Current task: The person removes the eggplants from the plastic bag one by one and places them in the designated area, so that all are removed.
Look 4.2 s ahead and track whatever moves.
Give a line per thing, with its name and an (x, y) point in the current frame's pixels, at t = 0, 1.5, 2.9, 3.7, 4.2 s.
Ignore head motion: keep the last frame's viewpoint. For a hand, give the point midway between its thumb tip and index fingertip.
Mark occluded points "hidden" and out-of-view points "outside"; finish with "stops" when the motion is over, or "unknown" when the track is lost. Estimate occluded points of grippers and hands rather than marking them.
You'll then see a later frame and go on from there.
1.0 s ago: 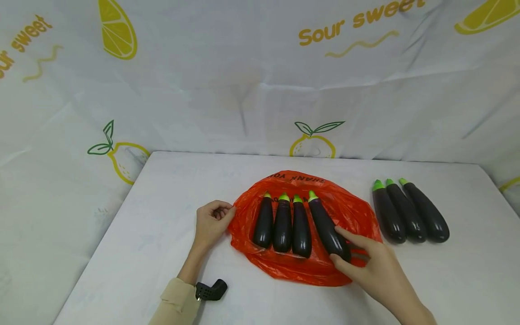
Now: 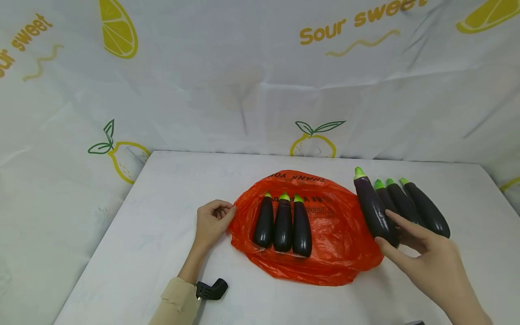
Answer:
dark purple eggplant with green stem: (375, 209) (454, 203) (443, 204) (444, 205) (447, 207)
right hand: (388, 229) (471, 207) (469, 216) stops

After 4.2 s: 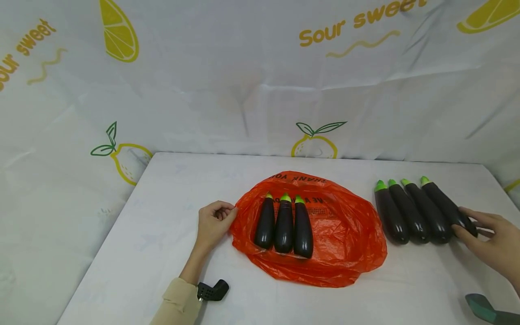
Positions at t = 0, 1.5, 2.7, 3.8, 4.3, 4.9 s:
dark purple eggplant with green stem: (303, 229) (303, 229) (303, 229) (303, 229) (302, 228) (325, 225)
right hand: (471, 218) (427, 209) (345, 224) (309, 228) (309, 228) (332, 227)

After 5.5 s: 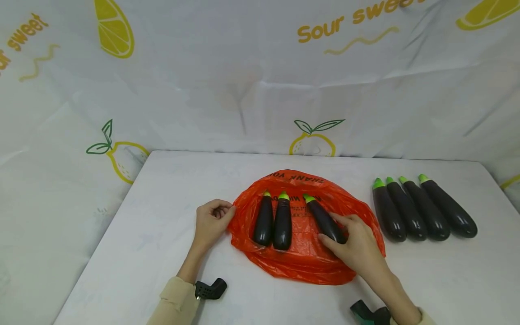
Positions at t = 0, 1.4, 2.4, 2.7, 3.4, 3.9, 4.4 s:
dark purple eggplant with green stem: (326, 222) (340, 220) (377, 202) (388, 199) (428, 190) (465, 186) (472, 195)
right hand: (331, 228) (348, 227) (390, 210) (401, 208) (447, 197) (488, 189) (501, 198)

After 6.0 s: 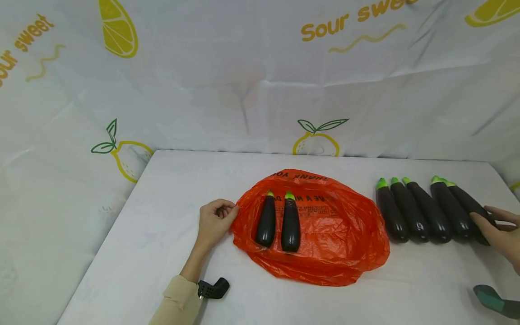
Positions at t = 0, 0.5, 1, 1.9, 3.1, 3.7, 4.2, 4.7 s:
right hand: (497, 211) (497, 209) (494, 199) (435, 198) (350, 208) (306, 219) (295, 223) (297, 226)

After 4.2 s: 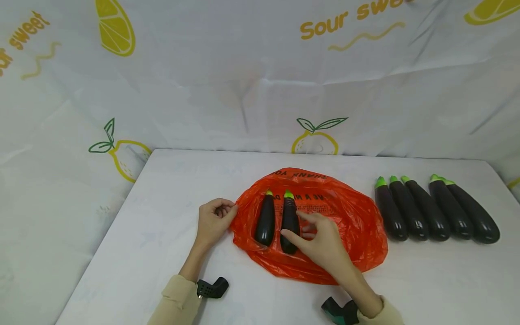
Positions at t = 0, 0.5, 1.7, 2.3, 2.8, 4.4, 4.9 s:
dark purple eggplant with green stem: (290, 223) (289, 221) (314, 220) (322, 225) (342, 236) hidden hidden
right hand: (295, 222) (296, 225) (321, 226) (329, 231) (350, 242) unknown

